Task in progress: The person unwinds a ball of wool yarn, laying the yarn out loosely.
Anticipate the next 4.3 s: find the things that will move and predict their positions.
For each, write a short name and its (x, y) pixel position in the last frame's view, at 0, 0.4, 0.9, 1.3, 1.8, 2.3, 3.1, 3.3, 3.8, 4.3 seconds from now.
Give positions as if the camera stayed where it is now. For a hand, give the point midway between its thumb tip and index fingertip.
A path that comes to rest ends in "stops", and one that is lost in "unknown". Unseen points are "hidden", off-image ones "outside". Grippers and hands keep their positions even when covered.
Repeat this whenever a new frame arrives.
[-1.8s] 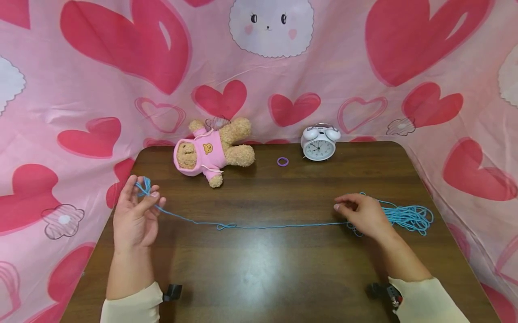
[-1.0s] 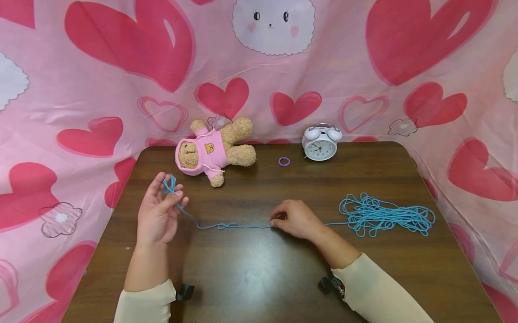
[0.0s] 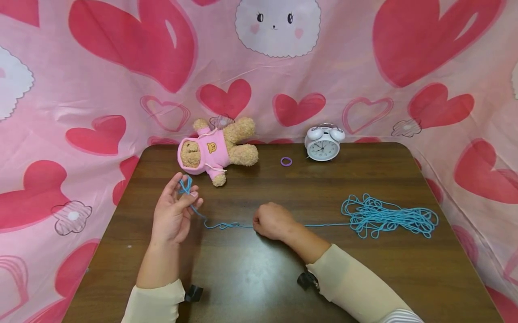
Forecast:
blue wool yarn: (377, 216) (377, 217) (377, 217) (377, 216) (384, 216) (363, 216) (372, 216) stops
left hand: (187, 184) (184, 183) (175, 182) (168, 183) (166, 184) (161, 185) (144, 181) (140, 182) (143, 187) (192, 196)
right hand: (256, 230) (257, 230) (271, 218) (293, 211) (321, 207) (367, 201) (412, 209) (413, 212) (413, 214) (420, 213)

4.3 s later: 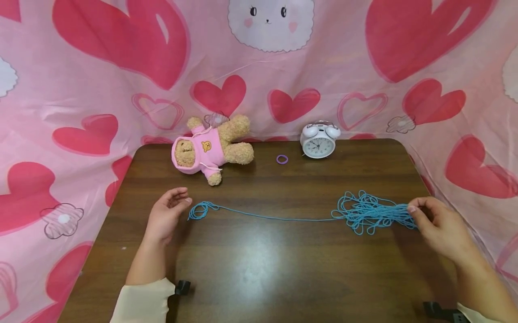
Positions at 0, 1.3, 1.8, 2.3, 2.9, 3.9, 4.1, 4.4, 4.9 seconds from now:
left hand: (187, 196) (138, 198) (141, 200) (151, 196) (163, 190) (181, 180) (181, 179) (180, 179) (173, 181)
right hand: (416, 209) (444, 213) (438, 219) (447, 218) (392, 199) (277, 202) (257, 211) (236, 217) (239, 215)

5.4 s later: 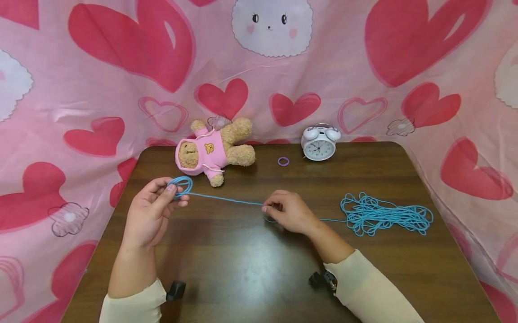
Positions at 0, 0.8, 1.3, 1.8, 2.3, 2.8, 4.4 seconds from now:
blue wool yarn: (375, 215) (375, 214) (397, 216) (363, 214) (374, 213) (376, 214) (383, 213)
left hand: (174, 187) (174, 194) (172, 198) (171, 200) (166, 201) (168, 204) (264, 200)
right hand: (263, 210) (303, 208) (341, 208) (370, 207) (410, 204) (442, 204) (511, 196)

